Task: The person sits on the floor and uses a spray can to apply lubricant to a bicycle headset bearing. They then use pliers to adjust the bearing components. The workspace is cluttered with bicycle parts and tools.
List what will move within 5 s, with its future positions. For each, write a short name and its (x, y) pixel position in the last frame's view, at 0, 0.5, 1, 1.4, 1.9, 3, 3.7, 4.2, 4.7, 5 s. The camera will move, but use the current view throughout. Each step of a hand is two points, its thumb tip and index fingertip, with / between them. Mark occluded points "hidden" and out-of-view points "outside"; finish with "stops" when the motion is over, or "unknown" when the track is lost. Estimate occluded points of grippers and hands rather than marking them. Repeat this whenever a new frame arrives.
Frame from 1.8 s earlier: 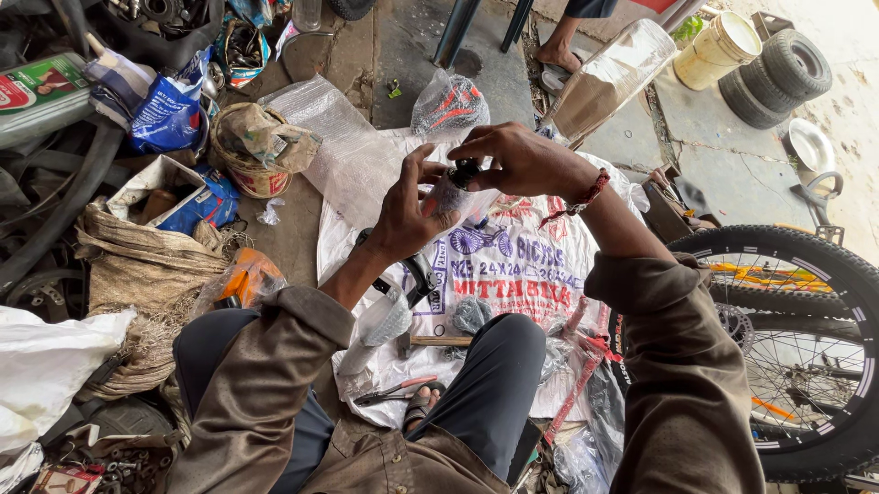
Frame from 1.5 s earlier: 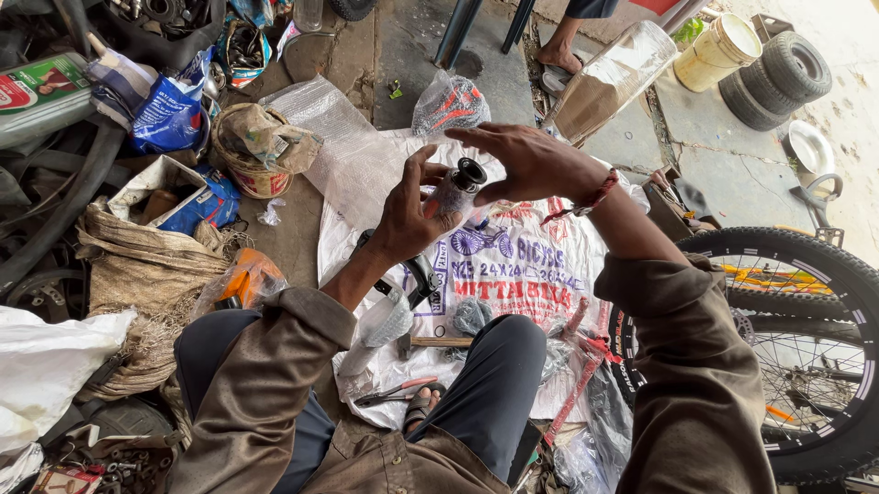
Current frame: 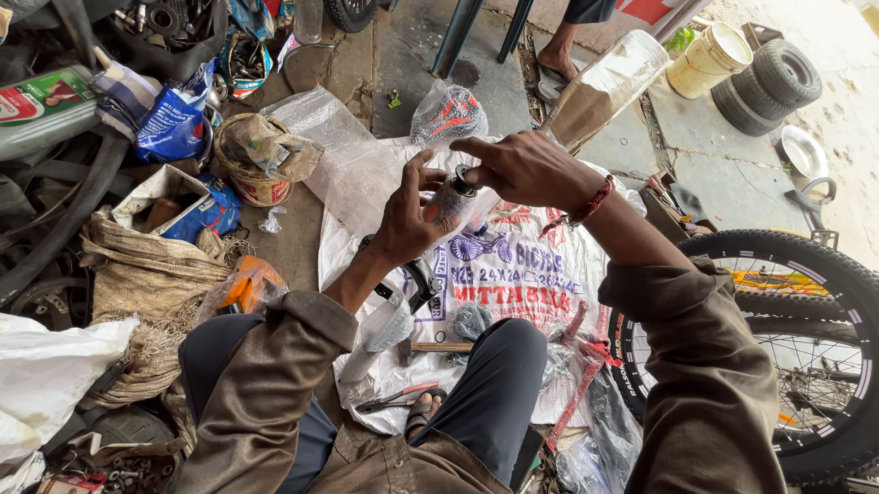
right hand: (467, 186)/(453, 151) (464, 189)/(445, 149) (464, 188)/(471, 171) (467, 194)/(486, 177) (459, 191)/(481, 168) (465, 203)/(458, 162) (461, 198)/(465, 166) (462, 190)/(499, 184) (465, 210)/(460, 166) (461, 196)/(474, 168)

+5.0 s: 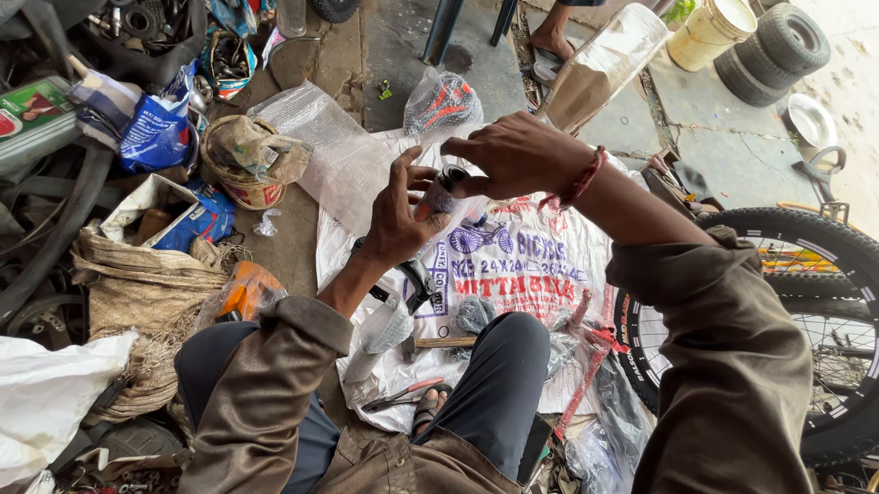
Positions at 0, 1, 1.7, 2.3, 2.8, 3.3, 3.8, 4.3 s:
right hand: (454, 191)/(466, 161) (452, 196)/(462, 167) (458, 199)/(458, 170) (447, 182)/(488, 171) (464, 203)/(453, 163) (454, 198)/(469, 169) (453, 201)/(442, 167) (443, 191)/(453, 159)

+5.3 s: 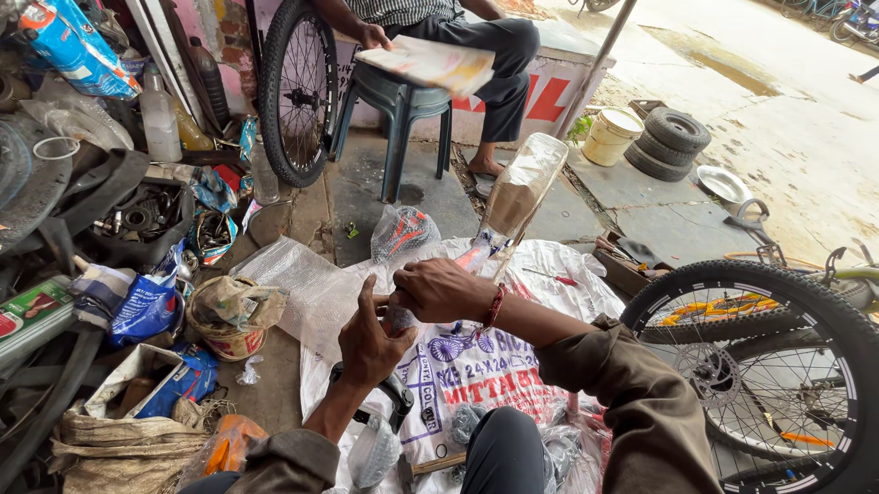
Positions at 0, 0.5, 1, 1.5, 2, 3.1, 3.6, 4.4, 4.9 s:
right hand: (396, 300)/(411, 291) (403, 303)/(398, 290) (406, 304)/(398, 289) (402, 307)/(393, 288) (401, 304)/(396, 289) (398, 308)/(391, 280) (400, 305)/(388, 275) (398, 304)/(415, 292) (395, 301)/(401, 285)

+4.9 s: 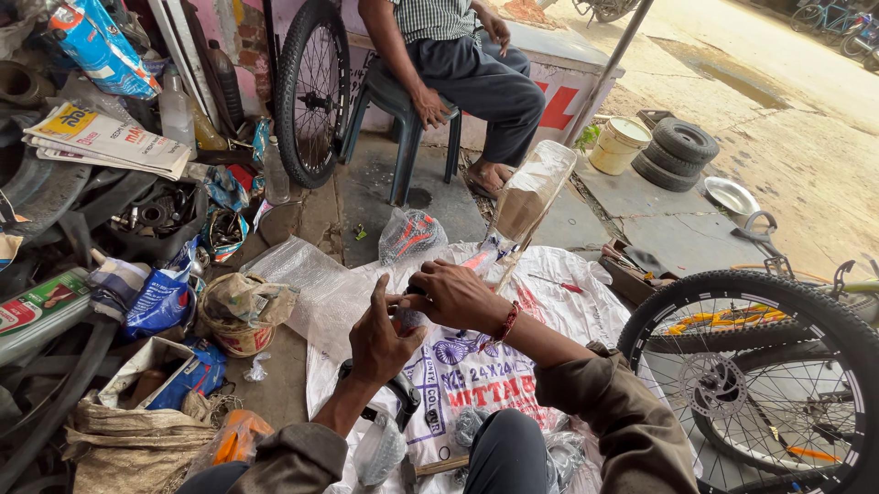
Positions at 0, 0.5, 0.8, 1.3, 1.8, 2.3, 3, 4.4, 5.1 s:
right hand: (406, 303)/(413, 287) (406, 305)/(397, 281) (407, 305)/(411, 290) (407, 305)/(398, 293) (412, 308)/(401, 279) (413, 312)/(400, 278) (411, 309)/(398, 265) (413, 305)/(398, 269) (402, 301)/(415, 252)

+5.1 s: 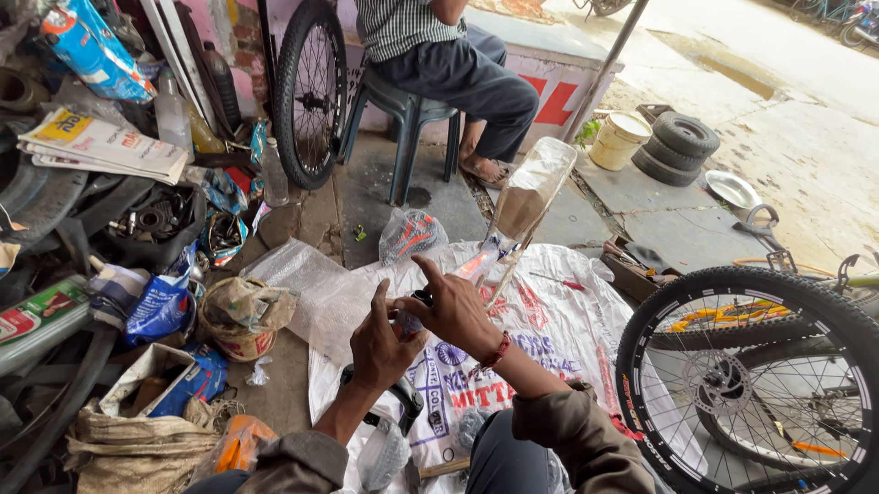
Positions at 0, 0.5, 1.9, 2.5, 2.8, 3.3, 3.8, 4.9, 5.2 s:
right hand: (404, 305)/(417, 256) (406, 304)/(409, 263) (403, 307)/(418, 260) (396, 306)/(415, 263) (417, 305)/(413, 263) (417, 308)/(410, 278) (411, 306)/(416, 269) (402, 308)/(418, 266) (406, 309)/(407, 272)

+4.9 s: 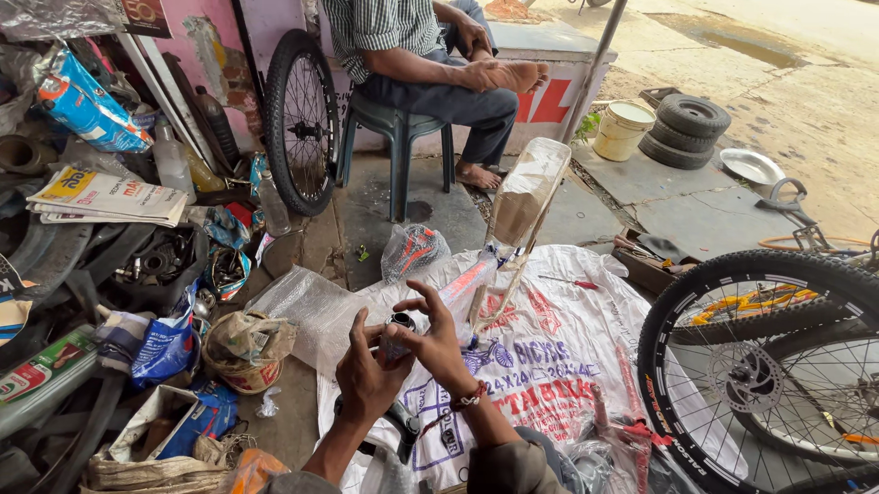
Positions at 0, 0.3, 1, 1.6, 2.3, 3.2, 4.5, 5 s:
right hand: (391, 331)/(406, 285) (394, 332)/(396, 293) (402, 335)/(391, 296) (405, 338)/(399, 293) (397, 337)/(399, 302) (389, 334)/(404, 294) (393, 336)/(395, 286) (383, 332)/(394, 291)

